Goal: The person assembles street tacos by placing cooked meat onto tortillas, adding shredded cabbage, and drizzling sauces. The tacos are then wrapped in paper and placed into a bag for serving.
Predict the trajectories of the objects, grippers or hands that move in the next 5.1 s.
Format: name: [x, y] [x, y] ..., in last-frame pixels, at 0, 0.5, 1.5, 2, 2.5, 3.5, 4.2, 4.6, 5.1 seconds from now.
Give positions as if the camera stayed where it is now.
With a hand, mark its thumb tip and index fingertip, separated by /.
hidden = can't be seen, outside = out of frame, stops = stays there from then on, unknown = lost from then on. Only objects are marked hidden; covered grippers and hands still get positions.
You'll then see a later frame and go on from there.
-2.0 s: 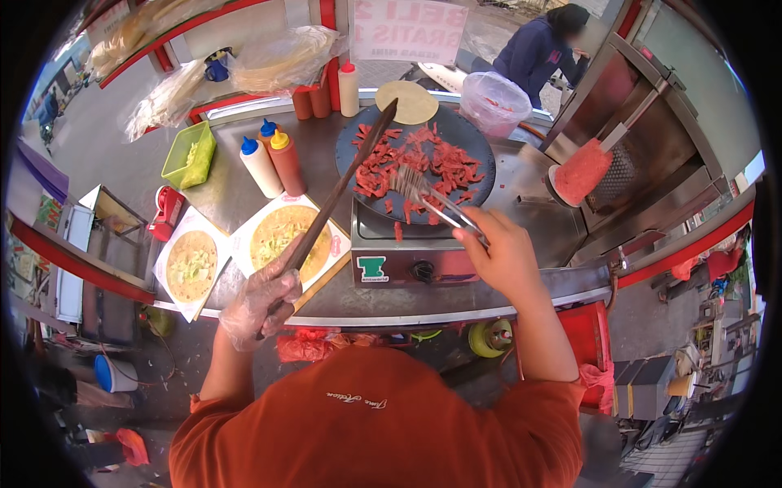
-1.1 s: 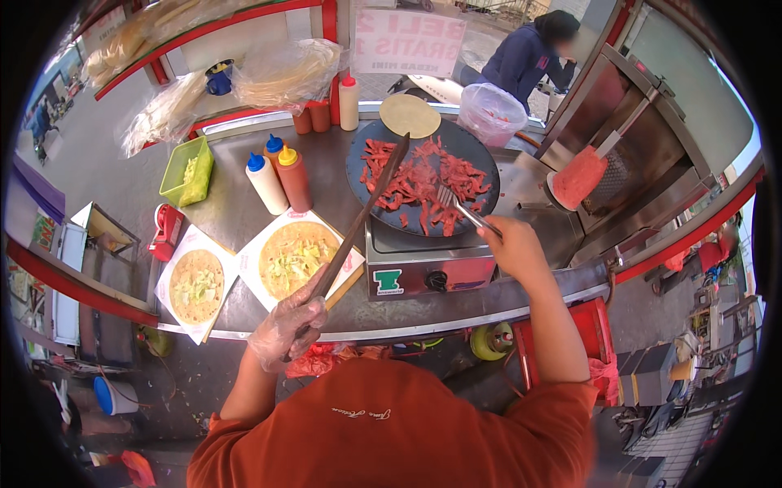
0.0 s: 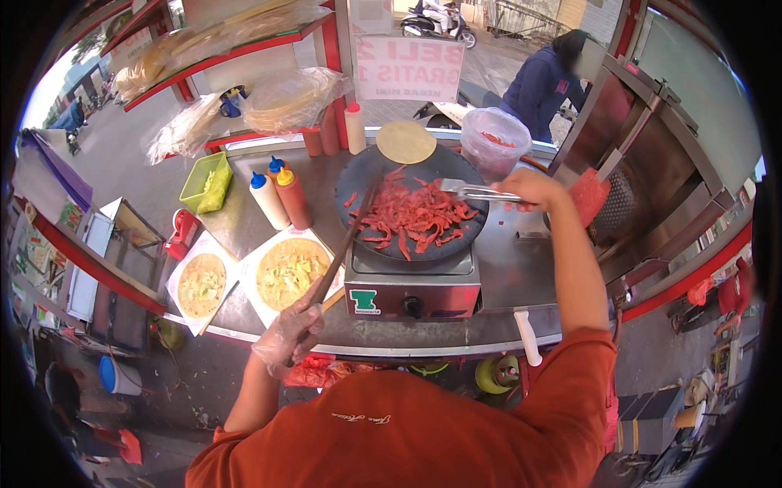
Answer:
long wooden spatula: [340, 257] [324, 255] [312, 239] [297, 235] [319, 247] [324, 254] [312, 237] [311, 222] [365, 227]
metal tongs: [479, 192] [463, 206] [456, 235] [442, 217] [443, 234] [456, 213] [468, 230] [427, 198] [457, 145]
pile of red meat strips: [415, 213] [424, 213] [419, 198] [431, 198] [433, 198] [429, 201] [431, 202] [416, 200] [412, 199]
left hand: [315, 307]/[315, 282] [286, 320]/[297, 293] [275, 311]/[288, 286] [263, 296]/[281, 272] [275, 306]/[295, 282] [276, 304]/[299, 282] [270, 286]/[295, 268] [274, 276]/[294, 255] [320, 285]/[327, 256]
right hand: [493, 187]/[505, 201] [472, 230]/[481, 210] [473, 264]/[480, 240] [457, 237]/[459, 239] [448, 251]/[456, 241] [444, 233]/[455, 227] [460, 251]/[473, 249] [437, 214]/[448, 202] [459, 166]/[465, 154]

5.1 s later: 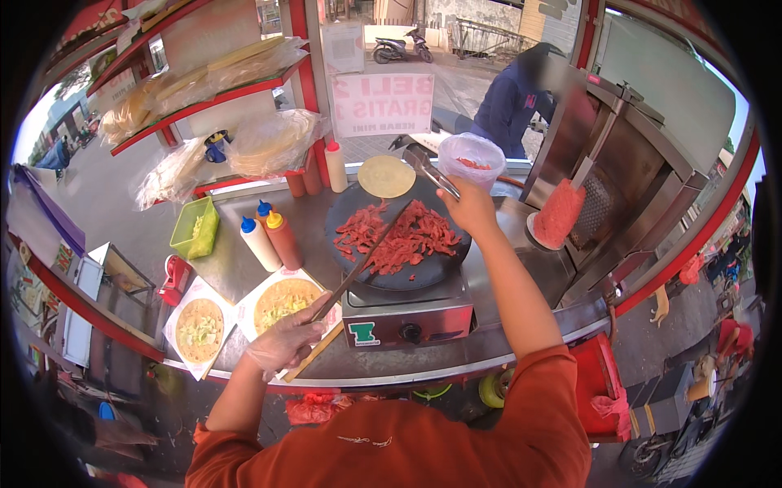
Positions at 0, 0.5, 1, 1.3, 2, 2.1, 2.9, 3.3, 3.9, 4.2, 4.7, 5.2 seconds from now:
long wooden spatula: [358, 267] [357, 263] [309, 281] [292, 261] [303, 268] [308, 276] [350, 288] [359, 299] [344, 309] [326, 302] [323, 290] [334, 294]
metal tongs: [436, 178] [426, 184] [420, 178] [443, 197] [429, 215] [433, 236] [527, 277] [521, 287] stops
pile of red meat strips: [398, 235] [398, 237] [398, 237] [398, 237] [387, 235] [388, 236] [390, 238] [391, 235] [386, 243] [381, 247] [390, 244] [390, 240]
left hand: [320, 326]/[324, 298] [342, 317]/[338, 292] [296, 322]/[299, 297] [264, 325]/[270, 302] [272, 328]/[281, 306] [278, 336]/[286, 314] [312, 334]/[323, 309] [311, 358]/[317, 329] [329, 375]/[327, 345] [318, 358]/[317, 325] [306, 341]/[312, 310] [308, 350]/[315, 318]
right hand: [440, 198]/[444, 186] [433, 190]/[439, 195] [424, 191]/[432, 190] [451, 201]/[454, 216] [449, 232]/[458, 217] [451, 244]/[459, 225] [522, 292]/[534, 288] [526, 290]/[535, 275] [576, 471]/outside [395, 470]/[369, 482] [337, 439]/[322, 435] [352, 418]/[339, 411]

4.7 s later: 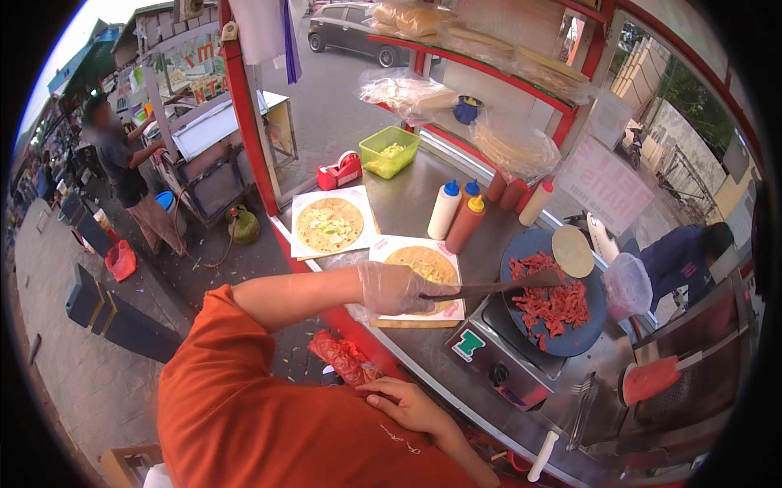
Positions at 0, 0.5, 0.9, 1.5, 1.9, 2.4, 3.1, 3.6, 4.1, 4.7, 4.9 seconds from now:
long wooden spatula: [481, 289] [487, 299] [493, 289] [486, 286] [504, 299] [487, 252] [468, 255] [478, 276] [490, 273] [498, 281] [485, 268]
metal tongs: [582, 411] [582, 411] [582, 411] [583, 405] [587, 406] [590, 308] [583, 305] [577, 332] [592, 312] [594, 302] [571, 290]
left hand: [433, 313]/[457, 295] [430, 321]/[455, 303] [437, 313]/[453, 292] [442, 303]/[462, 287] [452, 306]/[472, 290] [444, 263]/[453, 255] [415, 270]/[425, 265] [437, 286]/[449, 283] [440, 286]/[453, 283] [441, 309]/[447, 297] [433, 294]/[438, 282]
right hand: [371, 400]/[360, 386] [397, 396]/[390, 381] [543, 413]/[542, 407] [567, 421]/[590, 414] [572, 429]/[586, 427] [592, 323]/[594, 333] [594, 334]/[605, 324] [585, 355]/[584, 362] [587, 335]/[598, 325] [593, 321]/[600, 317] [587, 314]/[591, 312]

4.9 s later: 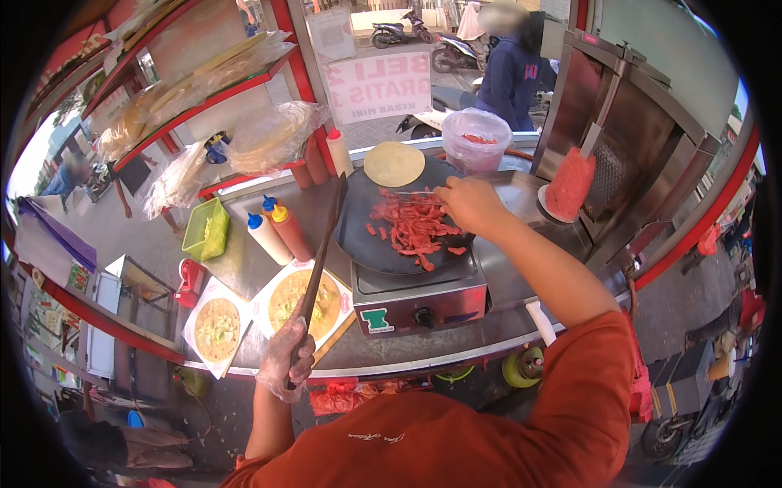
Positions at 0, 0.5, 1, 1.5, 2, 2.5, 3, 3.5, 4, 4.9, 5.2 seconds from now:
long wooden spatula: [320, 260] [355, 264] [369, 263] [416, 233] [357, 298] [346, 251] [342, 232] [294, 286] [272, 292] [267, 278] [278, 288]
metal tongs: [418, 195] [445, 192] [438, 260] [518, 226] [452, 248] [482, 210] [428, 170] [454, 171] [505, 170] [413, 158] [405, 162]
small plain tortilla: [393, 163] [393, 163] [393, 163] [393, 163] [393, 163] [393, 163] [391, 162] [394, 178] [471, 175] [384, 176] [396, 203]
pile of red meat strips: [417, 224] [416, 225] [421, 221] [493, 198] [499, 212] stops
left hand: [298, 322]/[303, 304] [321, 320]/[333, 301] [340, 319]/[344, 299] [393, 287]/[382, 264] [352, 368]/[338, 344] [329, 310]/[330, 289] [328, 275]/[331, 257] [265, 354]/[285, 332] [252, 358]/[264, 338] [241, 358]/[259, 335] [250, 368]/[268, 345]
right hand: [452, 199]/[455, 192] [462, 206]/[475, 205] [460, 274]/[462, 251] [522, 243]/[526, 232] [461, 269]/[466, 252] [489, 233]/[498, 215] [437, 168]/[442, 179] [460, 180]/[470, 183] [522, 169]/[529, 169] [433, 169]/[442, 161] [423, 180]/[436, 165]

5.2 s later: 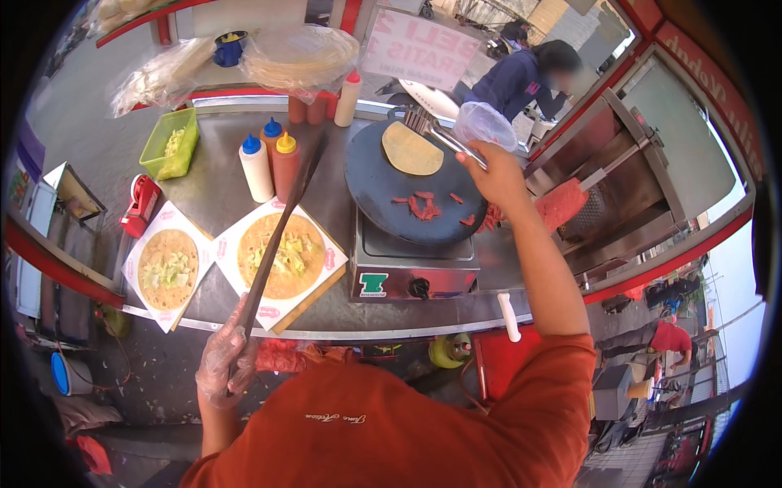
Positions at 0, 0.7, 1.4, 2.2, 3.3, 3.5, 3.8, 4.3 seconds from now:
long wooden spatula: [277, 233] [409, 250] [360, 224] [290, 240] [382, 243] [396, 224] [368, 224] [349, 216]
metal tongs: [445, 137] [472, 236] [461, 234] [482, 195] [542, 238] [532, 213] [500, 218] [517, 210]
left hand: [237, 331]/[248, 300] [377, 322]/[364, 297] [346, 289]/[321, 265] [247, 335]/[251, 303] [349, 310]/[334, 287] [366, 275]/[355, 254] [326, 279]/[325, 257] [314, 260]/[318, 240]
right hand: [455, 160]/[465, 149] [478, 261]/[486, 246] [469, 266]/[472, 253] [482, 216]/[488, 214] [553, 251]/[550, 257] [549, 231]/[546, 248] [504, 236]/[515, 229] [519, 229]/[532, 217]

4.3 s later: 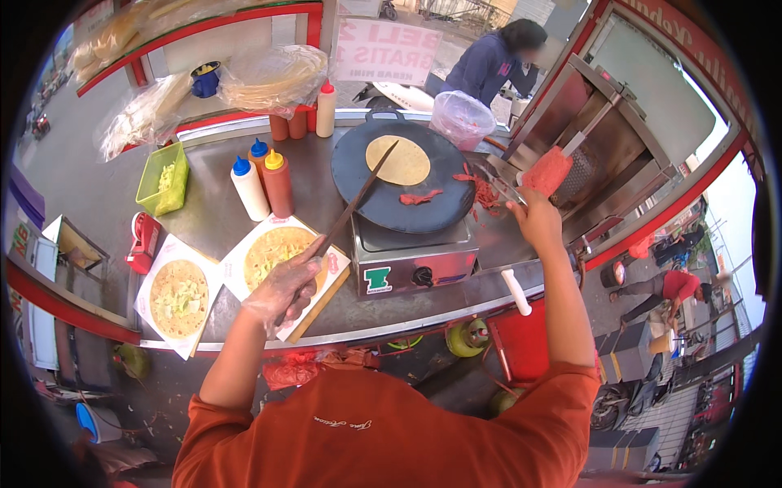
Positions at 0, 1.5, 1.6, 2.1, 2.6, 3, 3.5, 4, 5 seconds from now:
long wooden spatula: [343, 217] [370, 195] [368, 208] [357, 223] [336, 193] [342, 194] [342, 200] [345, 208] [319, 233]
metal tongs: [503, 185] [509, 234] [515, 236] [515, 236] hidden hidden hidden hidden [489, 182]
left hand: [317, 263]/[318, 246] [353, 253]/[330, 236] [354, 263]/[329, 246] [316, 283]/[322, 240] [301, 234]/[299, 196] [302, 235]/[302, 195] [303, 243]/[305, 204] [291, 257]/[295, 224] [307, 340]/[283, 306]
right hand: [509, 204]/[519, 190] [512, 247]/[523, 236] [503, 249]/[512, 243] [411, 284]/[421, 276] [413, 273]/[420, 270] [410, 268]/[419, 265] [410, 269]/[420, 264] [439, 275]/[443, 270] [504, 212]/[513, 182]

